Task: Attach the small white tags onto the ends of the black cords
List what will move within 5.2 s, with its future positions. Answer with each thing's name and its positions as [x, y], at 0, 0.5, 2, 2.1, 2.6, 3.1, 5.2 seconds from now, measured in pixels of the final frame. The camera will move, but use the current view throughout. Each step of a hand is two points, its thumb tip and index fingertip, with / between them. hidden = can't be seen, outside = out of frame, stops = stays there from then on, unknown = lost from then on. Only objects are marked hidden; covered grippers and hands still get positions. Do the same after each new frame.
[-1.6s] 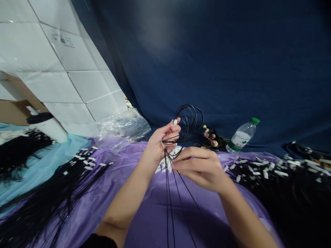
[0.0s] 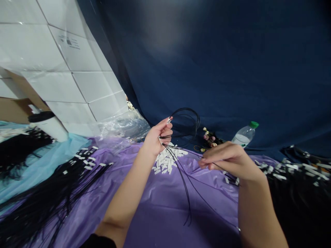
black cord bundle with white tags: [181, 139] [187, 144] [192, 146] [192, 147] [194, 158] [193, 153] [184, 132]
left hand: [169, 120]/[169, 123] [172, 119]/[171, 118] [180, 123]/[181, 120] [181, 124]/[183, 120] [189, 130]/[191, 127] [184, 126]/[185, 123] [161, 116]/[160, 114]
right hand: [207, 168]/[202, 163] [228, 192]/[216, 177] [203, 142]/[203, 149] [203, 142]/[201, 144] [197, 142]/[194, 142] [198, 140]/[197, 136] [261, 136]/[249, 131]

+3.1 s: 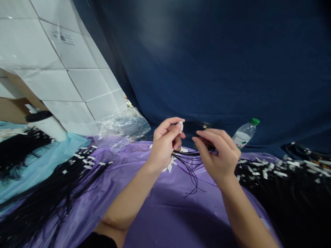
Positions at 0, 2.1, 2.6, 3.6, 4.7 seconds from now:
black cord bundle with white tags: [192, 152] [183, 130] [192, 136] [192, 147] [190, 151]
left hand: [182, 123]/[184, 121] [159, 114]/[158, 112] [171, 120]/[173, 116] [183, 126]/[185, 121] [181, 123]/[182, 121]
right hand: [198, 138]/[197, 134] [264, 134]/[250, 128] [190, 145]/[186, 145] [195, 142]/[193, 137] [196, 140]/[194, 133]

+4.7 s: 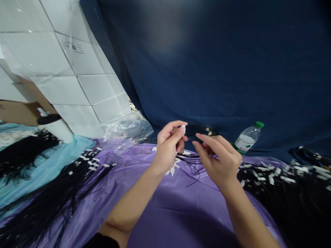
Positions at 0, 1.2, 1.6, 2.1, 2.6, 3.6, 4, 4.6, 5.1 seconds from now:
black cord bundle with white tags: [192, 154] [172, 131] [186, 132] [192, 141] [192, 141] [192, 144] [192, 156] [191, 160] [174, 125]
left hand: [184, 127]/[185, 124] [155, 119]/[157, 117] [165, 118]/[164, 117] [174, 121]/[175, 119] [174, 123]/[176, 120] [177, 125]/[178, 122] [185, 128]/[186, 125] [188, 131]/[189, 129] [151, 114]/[150, 115]
right hand: [198, 143]/[197, 136] [199, 168]/[194, 170] [245, 142]/[240, 137] [202, 142]/[200, 143] [200, 143]/[198, 146] [201, 143]/[200, 147] [199, 146]/[197, 142] [196, 145]/[195, 145] [177, 161]/[177, 170]

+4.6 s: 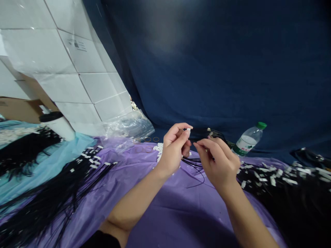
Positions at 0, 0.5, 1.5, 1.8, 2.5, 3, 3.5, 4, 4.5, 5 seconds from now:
black cord bundle with white tags: [193, 160] [177, 124] [195, 137] [195, 137] [197, 137] [199, 140] [199, 141] [196, 155] [195, 154] [198, 142]
left hand: [191, 130]/[191, 128] [153, 113]/[152, 114] [181, 123]/[180, 120] [179, 123]/[178, 119] [180, 124]/[181, 121] [181, 132]/[183, 126] [180, 131]/[184, 125] [189, 135]/[193, 129] [190, 136]/[193, 131] [185, 128]/[186, 124]
right hand: [198, 144]/[198, 144] [180, 160]/[179, 169] [196, 142]/[193, 158] [199, 139]/[200, 156] [202, 140]/[203, 160] [205, 139]/[215, 161] [203, 141]/[211, 165] [197, 144]/[189, 155] [196, 144]/[191, 159] [199, 146]/[202, 151]

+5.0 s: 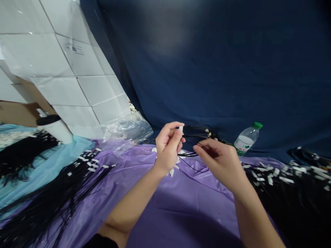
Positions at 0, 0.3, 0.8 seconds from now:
black cord bundle with white tags: [194, 143] [198, 141] [185, 135]
left hand: [181, 129]/[183, 126] [175, 124]/[175, 122] [172, 121]/[171, 117]
right hand: [196, 147]/[199, 152] [198, 137]/[203, 126] [187, 145]/[190, 152]

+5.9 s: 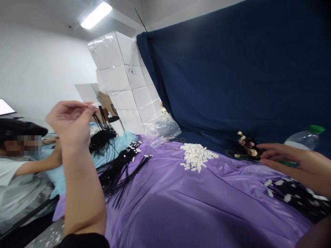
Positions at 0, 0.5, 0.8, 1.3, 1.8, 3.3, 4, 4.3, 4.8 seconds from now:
black cord bundle with white tags: [102, 121] [199, 157] [248, 157] [211, 143] [168, 132] [238, 144] [233, 155] [229, 150] [226, 148]
small white tag: hidden hidden hidden hidden hidden [250, 128] [237, 132] [228, 120] [225, 120]
left hand: [99, 103]/[90, 104] [214, 126]/[213, 125] [252, 135]/[249, 137] [213, 134]/[214, 136] [159, 116]/[160, 116] [226, 133]/[228, 132] [236, 127]/[233, 138] [226, 117]/[225, 129] [224, 117]/[223, 128]
right hand: [263, 160]/[255, 146] [244, 166]/[236, 149] [230, 148]/[234, 159] [228, 141]/[228, 143] [215, 151]/[215, 147] [245, 130]/[248, 128] [241, 135]/[236, 131] [230, 142]/[227, 144] [232, 136]/[231, 140]

